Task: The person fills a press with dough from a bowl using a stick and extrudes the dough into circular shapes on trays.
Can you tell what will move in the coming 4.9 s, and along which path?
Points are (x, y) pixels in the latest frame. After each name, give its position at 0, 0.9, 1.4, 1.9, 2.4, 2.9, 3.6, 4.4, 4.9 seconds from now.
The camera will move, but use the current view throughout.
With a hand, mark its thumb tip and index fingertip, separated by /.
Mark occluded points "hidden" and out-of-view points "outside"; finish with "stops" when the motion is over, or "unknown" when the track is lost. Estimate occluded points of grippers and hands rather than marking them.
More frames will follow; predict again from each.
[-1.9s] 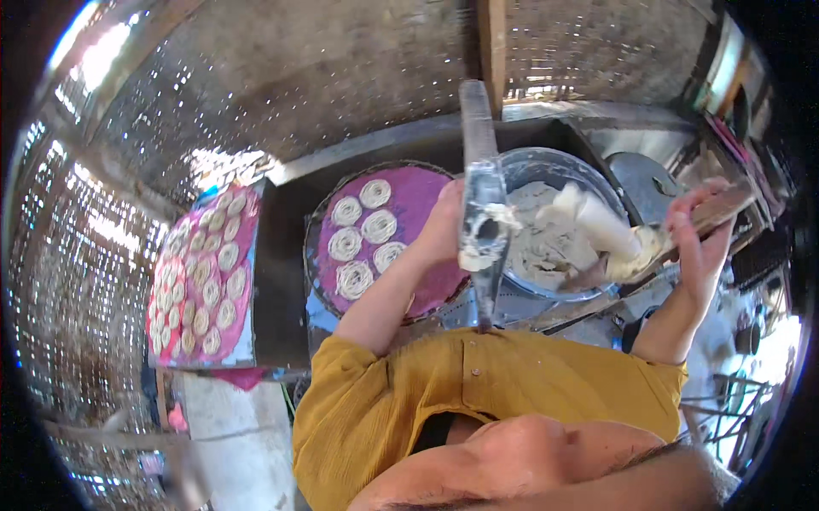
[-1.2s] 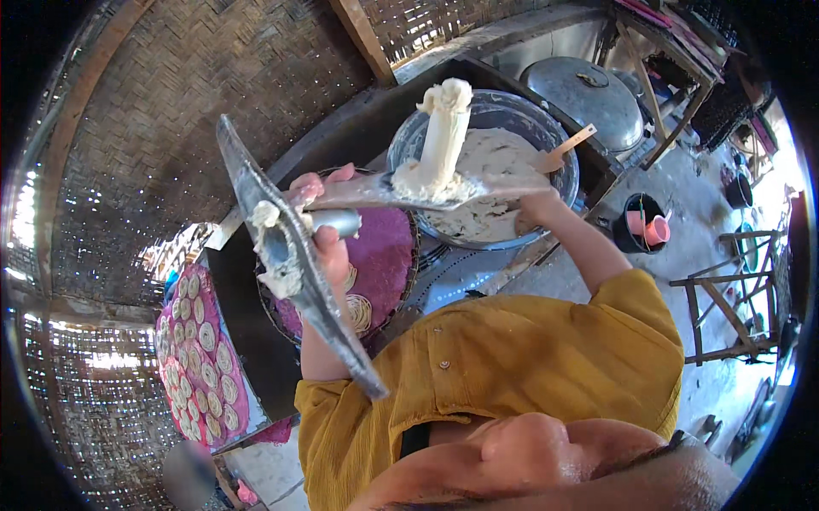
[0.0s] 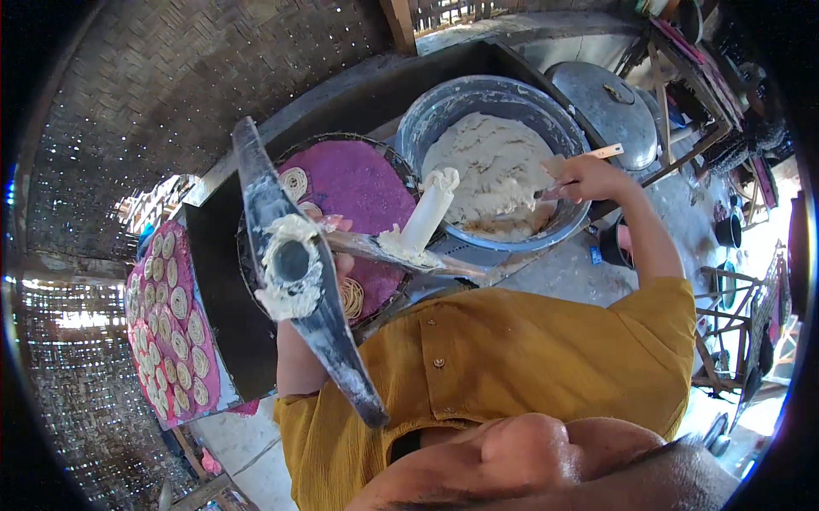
metal press cylinder with dark crossbar handle: (294, 263) (425, 152) (433, 151) (423, 123) (426, 122) (275, 145) (270, 166) (336, 219) (219, 262)
white plunger with wooden crossbar handle: (415, 243) (458, 212) (464, 203) (466, 184) (469, 184) (414, 197) (386, 230) (381, 137) (422, 282)
long dark flat dough stick: (548, 193) (471, 127) (499, 95) (487, 63) (491, 103) (512, 113) (493, 224) (512, 150) (531, 206)
left hand: (333, 255)/(327, 228) (435, 163)/(424, 142) (447, 164)/(434, 139) (436, 136)/(428, 118) (427, 135)/(425, 114) (301, 163)/(306, 128) (277, 194)/(280, 160) (310, 188)/(333, 155) (282, 295)/(256, 243)
right hand: (562, 197)/(562, 194) (515, 148)/(515, 145) (544, 108)/(545, 91) (545, 99)/(545, 74) (509, 123)/(518, 112) (543, 135)/(544, 125) (506, 245)/(504, 231) (542, 186)/(544, 180) (505, 197)/(404, 255)

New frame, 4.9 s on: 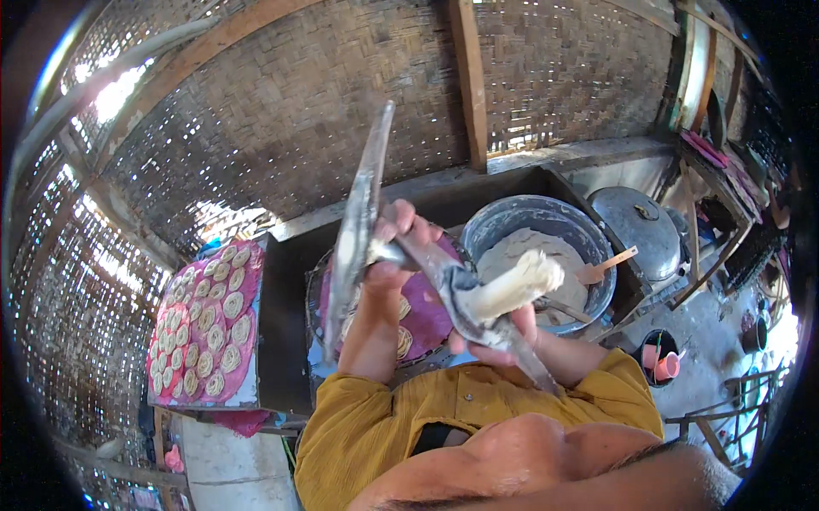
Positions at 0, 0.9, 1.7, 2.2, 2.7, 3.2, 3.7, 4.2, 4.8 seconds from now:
metal press cylinder with dark crossbar handle: (358, 236) (415, 286) (300, 364) (330, 343) (365, 318) (382, 306) (353, 306) (343, 301) (402, 307)
white plunger with wooden crossbar handle: (476, 301) (455, 285) (275, 370) (288, 358) (399, 275) (400, 283) (369, 286) (366, 288) (436, 294)
left hand: (389, 273)/(388, 235) (438, 310)/(428, 287) (317, 350)/(294, 318) (315, 344)/(292, 317) (290, 268)/(306, 192) (285, 254)/(307, 245) (253, 261)/(272, 260) (246, 267)/(259, 269) (372, 267)/(399, 268)
right hand: (537, 263)/(463, 295) (468, 336)/(460, 265) (478, 269)/(482, 274) (471, 344)/(469, 351) (492, 307)/(447, 340) (456, 300)/(449, 312) (468, 322)/(462, 314) (467, 326)/(459, 303) (496, 337)/(485, 322)

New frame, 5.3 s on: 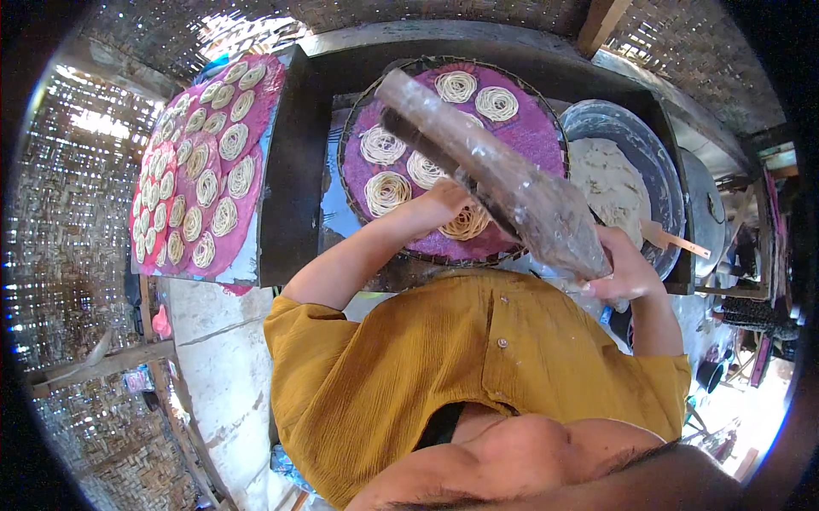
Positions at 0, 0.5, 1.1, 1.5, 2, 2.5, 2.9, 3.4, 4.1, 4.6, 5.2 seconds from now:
metal press cylinder with dark crossbar handle: (473, 187) (503, 163) (498, 149) (490, 132) (474, 115) (511, 140) (510, 129) (547, 120) (526, 125) (529, 107) (519, 104)
white plunger with wooden crossbar handle: (525, 194) (551, 167) (524, 126) (523, 121) (522, 121) (557, 153) (550, 137) (584, 129) (545, 112) (561, 105) (552, 102)
left hand: (474, 200)/(485, 190) (389, 62)/(437, 57) (371, 37)/(420, 10) (329, 27)/outside (316, 20)/outside (445, 56)/(492, 42) (515, 145)/(518, 147) (494, 127)/(479, 99) (407, 15)/outside (397, 1)/outside outside
right hand: (586, 297)/(565, 240) (598, 266)/(573, 223) (574, 180)/(561, 200) (584, 193)/(581, 192) (584, 197)/(576, 182) (605, 232)/(591, 214) (596, 218)/(586, 196) (614, 201)/(600, 188) (589, 143)/(583, 172) (612, 153)/(617, 178) (607, 151)/(601, 159)

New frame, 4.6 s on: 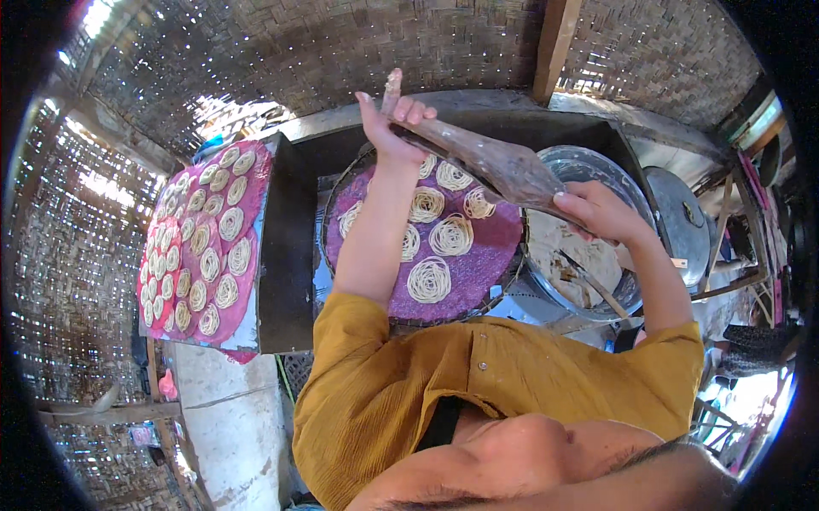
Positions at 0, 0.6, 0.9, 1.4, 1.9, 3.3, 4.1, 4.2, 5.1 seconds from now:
metal press cylinder with dark crossbar handle: (473, 176) (463, 175) (487, 178) (497, 166) (516, 151) (331, 318) (557, 218) (572, 209) (565, 196)
white plunger with wooden crossbar handle: (502, 167) (492, 167) (522, 178) (524, 165) (546, 155) (289, 308) (558, 111) (596, 314) (652, 244)
left hand: (353, 95)/(396, 72) (343, 95)/(383, 74) (396, 104)/(439, 86) (502, 176)/(507, 181) (491, 187)/(480, 155) (291, 281)/(305, 278) (533, 195)/(530, 179) (537, 228)/(537, 212) (593, 223)/(605, 184)
right hand: (556, 199)/(568, 221) (550, 200)/(551, 207) (570, 217)/(577, 231) (566, 207)/(571, 216) (580, 202)/(580, 215) (514, 189)/(503, 186) (535, 173)/(555, 101) (587, 272)/(584, 257) (675, 273)/(668, 261)

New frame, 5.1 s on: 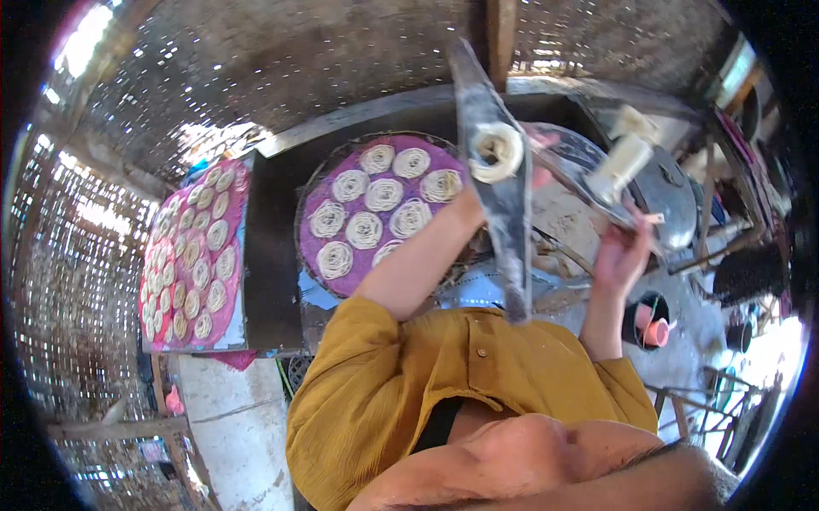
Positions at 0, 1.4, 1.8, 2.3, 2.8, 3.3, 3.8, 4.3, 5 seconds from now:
metal press cylinder with dark crossbar handle: (495, 156) (365, 213) (478, 164) (525, 170) (506, 156) (517, 162) (504, 149) (509, 151) (478, 127)
white plunger with wooden crossbar handle: (607, 192) (472, 223) (512, 209) (545, 214) (528, 206) (535, 220) (527, 209) (504, 216) (519, 206)
long dark flat dough stick: (566, 253) (582, 233) (624, 167) (588, 147) (622, 132) (589, 140) (621, 130) (571, 142) (554, 170)
left hand: (529, 176)/(534, 137) (422, 219)/(408, 181) (494, 179)/(492, 162) (537, 185)/(530, 155) (515, 164)/(511, 148) (531, 174)/(519, 158) (514, 164)/(512, 151) (512, 165)/(500, 156) (493, 131)/(496, 120)
right hand: (645, 221)/(635, 211) (590, 232)/(597, 235) (657, 183)/(648, 190) (605, 166)/(598, 143) (662, 144)/(662, 127) (614, 150)/(606, 134) (648, 143)/(650, 127) (599, 162)/(598, 152) (578, 185)/(584, 171)

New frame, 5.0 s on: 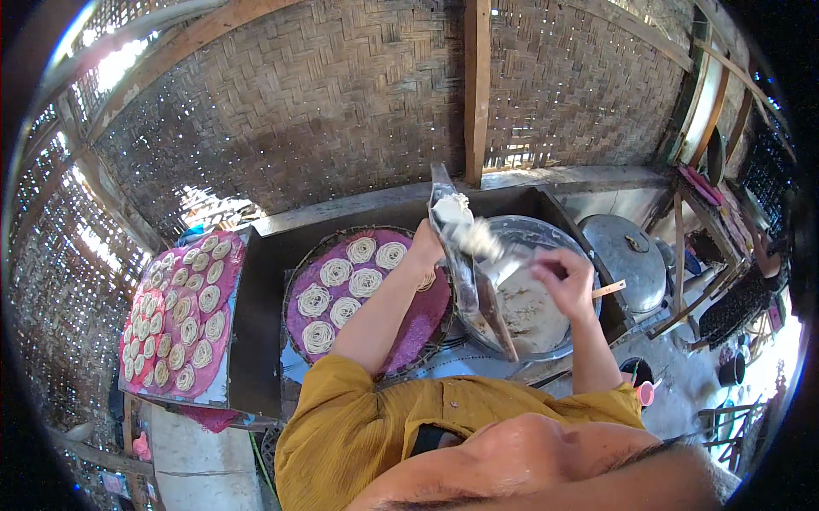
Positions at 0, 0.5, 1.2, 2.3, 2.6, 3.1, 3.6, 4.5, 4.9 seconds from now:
metal press cylinder with dark crossbar handle: (450, 222) (440, 225) (355, 209) (382, 303) (429, 294) (427, 298) (432, 268) (422, 302) (415, 304)
white plunger with wooden crossbar handle: (486, 291) (479, 294) (448, 276) (555, 277) (512, 282) (479, 294) (452, 270) (453, 277) (443, 286)
long dark flat dough stick: (514, 255) (516, 283) (560, 267) (546, 328) hidden hidden hidden hidden hidden
left hand: (462, 226)/(466, 216) (448, 220)/(458, 222) (382, 235)/(390, 210) (397, 325)/(401, 289) (439, 315)/(441, 294) (426, 321)/(425, 305) (438, 294)/(431, 272) (340, 207)/(369, 197) (328, 225)/(348, 230)
right hand: (536, 267)/(541, 253) (530, 289)/(535, 275) (575, 275)/(581, 263) (548, 277)/(563, 253) (517, 294)/(523, 247) (478, 326)/(489, 247) (444, 321)/(456, 233) (513, 309)/(483, 312) (495, 320)/(486, 319)

